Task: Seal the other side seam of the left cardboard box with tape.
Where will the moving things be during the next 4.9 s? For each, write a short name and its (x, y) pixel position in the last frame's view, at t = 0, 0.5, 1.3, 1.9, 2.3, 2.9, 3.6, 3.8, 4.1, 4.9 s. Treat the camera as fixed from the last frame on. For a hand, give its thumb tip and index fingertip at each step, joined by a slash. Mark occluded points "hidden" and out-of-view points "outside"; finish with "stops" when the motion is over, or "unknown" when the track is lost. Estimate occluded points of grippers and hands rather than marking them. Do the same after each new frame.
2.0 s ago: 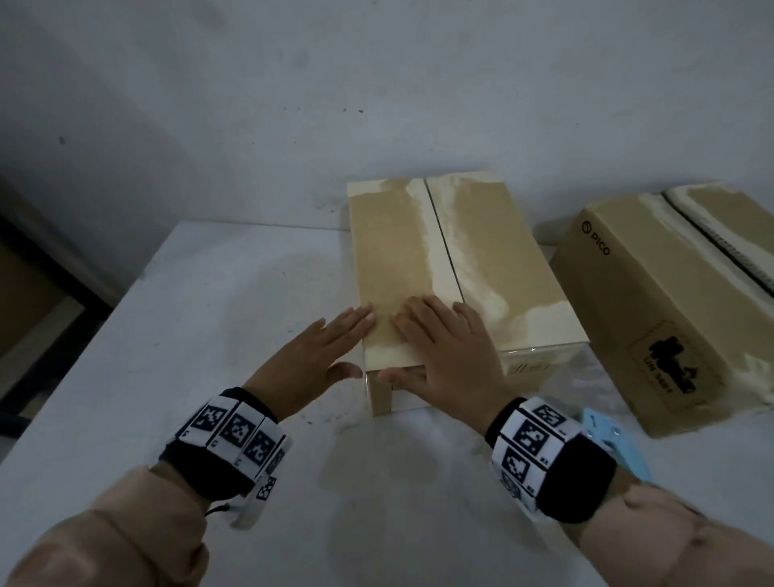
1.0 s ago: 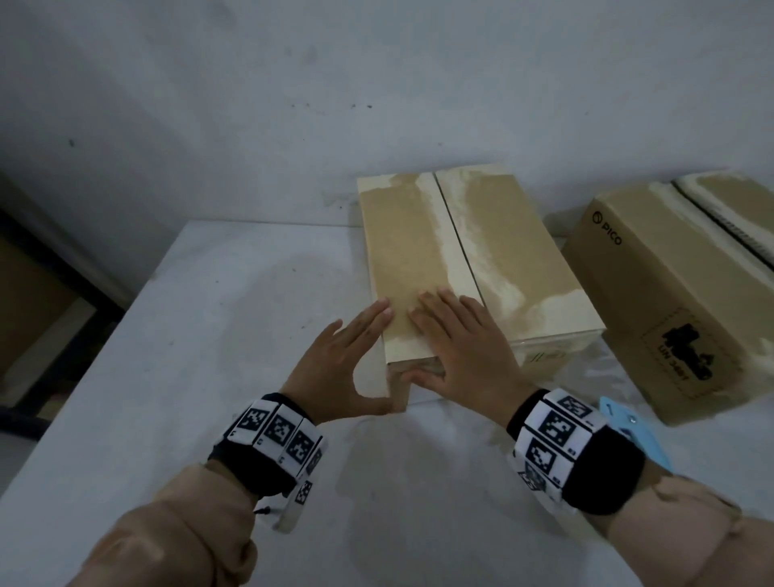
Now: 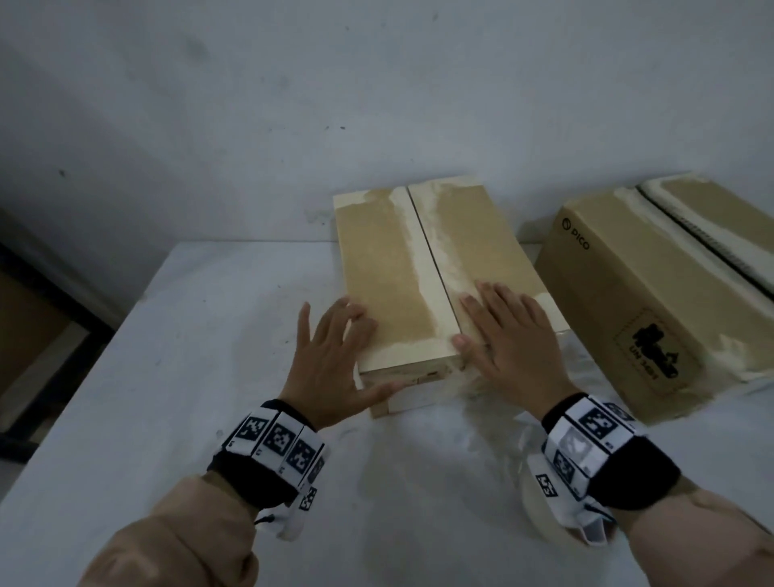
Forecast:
cardboard box with white label: (438, 278) (432, 278) (433, 280) (433, 280) (433, 280) (451, 349) (452, 358) stops
blue tape dispenser with roll: (559, 490) (559, 490) (646, 492) (665, 499) outside outside (586, 48) outside outside outside
left hand: (405, 372)/(373, 330) (433, 331)/(402, 318) (431, 302)/(378, 271) (424, 299)/(374, 269) (429, 304)/(385, 265) (471, 403)/(408, 349) (399, 263)/(381, 283) (378, 200)/(392, 243) (392, 193)/(411, 217) (371, 229)/(376, 220)
right hand: (452, 326)/(462, 311) (482, 321)/(499, 285) (596, 458)/(592, 404) (626, 525)/(628, 429) outside/(709, 388) (626, 249)/(614, 221) (557, 192)/(547, 172) (542, 172)/(536, 152) (511, 164)/(512, 149) (492, 174)/(496, 115)

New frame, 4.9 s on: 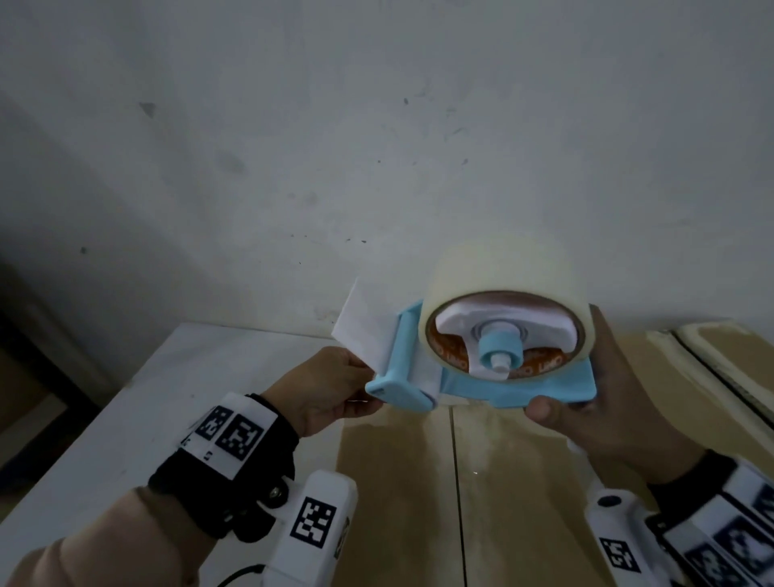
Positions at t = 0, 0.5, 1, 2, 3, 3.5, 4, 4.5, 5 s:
cardboard box with white label: (460, 520) (460, 520) (460, 520) (460, 520) (460, 520) (449, 524) (368, 531) (347, 555) (381, 559)
blue tape dispenser with roll: (490, 351) (463, 328) (448, 333) (419, 350) (418, 347) (422, 344) (429, 351) (444, 365) (529, 410)
left hand: (382, 372)/(389, 371) (382, 358)/(391, 350) (344, 355)/(345, 361) (345, 391)/(339, 387) (342, 431)/(335, 439) (372, 418)/(357, 394) (369, 403)/(377, 371) (376, 409)/(378, 368) (439, 471)/(437, 419)
right hand: (535, 383)/(538, 305) (508, 368)/(522, 298) (496, 366)/(493, 304) (455, 392)/(458, 324) (450, 387)/(459, 323) (460, 391)/(468, 322) (451, 405)/(475, 347) (466, 421)/(489, 368) (551, 467)/(543, 414)

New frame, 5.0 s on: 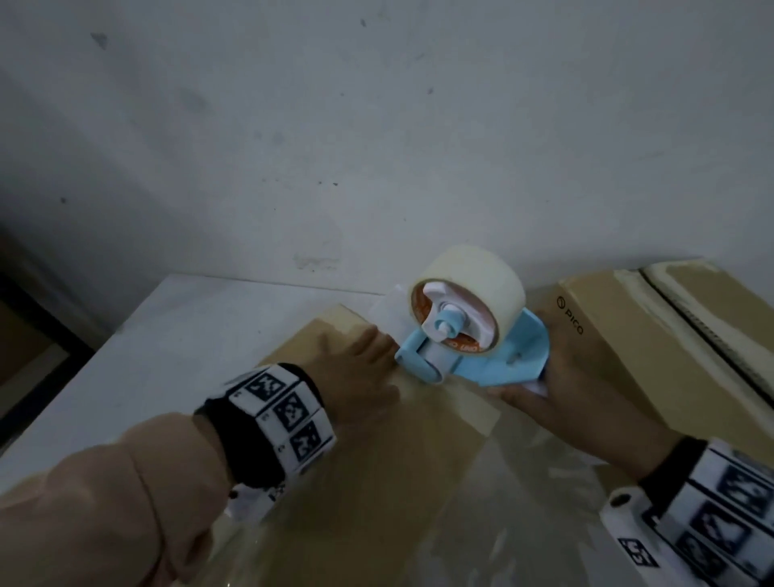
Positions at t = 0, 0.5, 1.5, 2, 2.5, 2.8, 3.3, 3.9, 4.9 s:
cardboard box with white label: (339, 466) (341, 496) (332, 518) (325, 507) (325, 507) (325, 507) (325, 507) (299, 497) (296, 472)
blue tape dispenser with roll: (466, 327) (512, 353) (621, 439) (632, 464) (589, 463) (653, 531) (546, 507) (527, 496) (527, 496)
left hand: (394, 392)/(399, 350) (437, 447)/(409, 343) (465, 496)/(463, 371) (459, 501)/(466, 384) (457, 504)/(469, 378) (460, 488)/(470, 366) (471, 497)/(472, 366) (405, 391)/(404, 328) (373, 322)/(359, 325)
right hand: (484, 378)/(489, 337) (526, 402)/(534, 361) (624, 511)/(659, 432) (636, 522)/(664, 462) (613, 534)/(609, 489) outside/(693, 536) outside/(585, 508) (475, 395)/(473, 369) (381, 377)/(435, 369)

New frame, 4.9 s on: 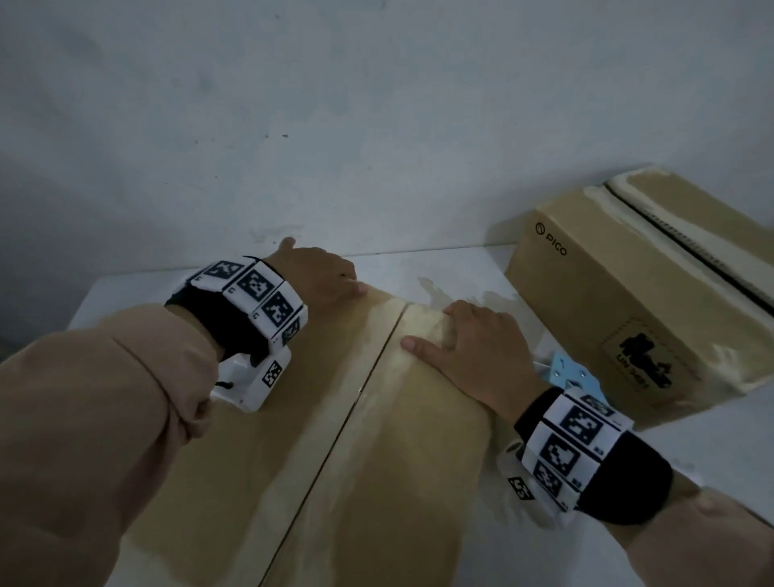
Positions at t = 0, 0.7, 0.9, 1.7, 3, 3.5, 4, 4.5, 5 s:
cardboard box with white label: (329, 454) (353, 459) (344, 460) (349, 450) (349, 449) (346, 432) (381, 450) (350, 427) (327, 392)
left hand: (368, 283)/(350, 290) (353, 310)/(334, 307) (332, 315)/(306, 309) (311, 312)/(306, 288) (314, 315)/(327, 265) (332, 363)/(316, 305) outside/(392, 454) (438, 574)/(372, 435) (359, 411)/(332, 364)
right hand: (397, 337)/(441, 319) (447, 323)/(470, 321) (490, 341)/(505, 326) (445, 310)/(450, 287) (467, 330)/(484, 281) (436, 315)/(442, 287) (429, 306)/(431, 284) (378, 361)/(378, 311) (377, 392)/(371, 343)

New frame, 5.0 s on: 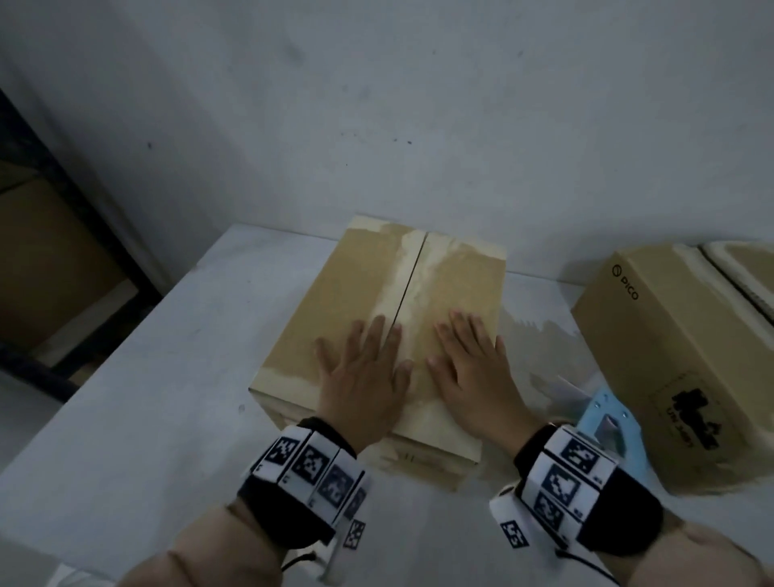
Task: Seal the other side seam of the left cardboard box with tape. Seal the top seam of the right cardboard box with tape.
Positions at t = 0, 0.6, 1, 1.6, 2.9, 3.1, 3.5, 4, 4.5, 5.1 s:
cardboard box with white label: (393, 333) (329, 294) (269, 270) (243, 244) (300, 257) stops
cardboard box with gapped flaps: (692, 357) (692, 357) (692, 357) (692, 357) (692, 357) (692, 357) (692, 357) outside (770, 366) (740, 416)
blue tape dispenser with roll: (607, 430) (607, 430) (607, 430) (607, 430) (573, 446) (607, 440) outside outside outside outside
left hand: (413, 356)/(399, 322) (341, 323)/(329, 286) (285, 287)/(263, 259) (253, 254)/(238, 231) (515, 365)/(492, 345) (505, 351)/(485, 337) (626, 316)/(599, 288) (734, 321)/(702, 278) (683, 273)/(663, 242) (658, 340)/(590, 295)
right hand: (429, 351)/(434, 315) (368, 322)/(385, 283) (298, 299)/(320, 262) (265, 269)/(279, 241) (605, 499)/(625, 434) (676, 525)/(665, 431) outside outside outside outside

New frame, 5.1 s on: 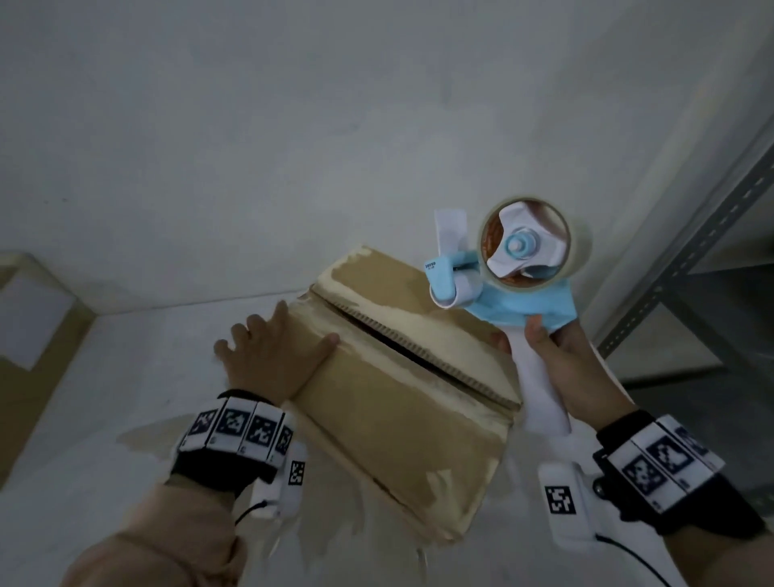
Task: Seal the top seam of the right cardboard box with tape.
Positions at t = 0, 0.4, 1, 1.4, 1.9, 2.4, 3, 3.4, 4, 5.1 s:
cardboard box with gapped flaps: (399, 381) (384, 451) (361, 457) stops
blue tape dispenser with roll: (514, 272) (470, 322) (364, 275) (303, 294) (267, 306) (276, 299) (312, 336) (308, 338) (278, 353) (292, 357)
left hand: (337, 332)/(282, 306) (310, 440)/(233, 468) (299, 330)/(329, 374) (272, 337)/(281, 349) (250, 357)/(254, 361) (246, 358)/(247, 359) (222, 339)/(227, 356) (227, 352)/(230, 366) (232, 367)/(230, 379) (248, 393)/(255, 403)
right hand: (532, 311)/(507, 297) (501, 367)/(470, 336) (413, 354)/(394, 296) (339, 364)/(365, 309) (313, 376)/(353, 297) (334, 366)/(349, 305) (368, 397)/(386, 326) (339, 386)/(376, 328) (318, 413)/(352, 343) (326, 405)/(362, 348)

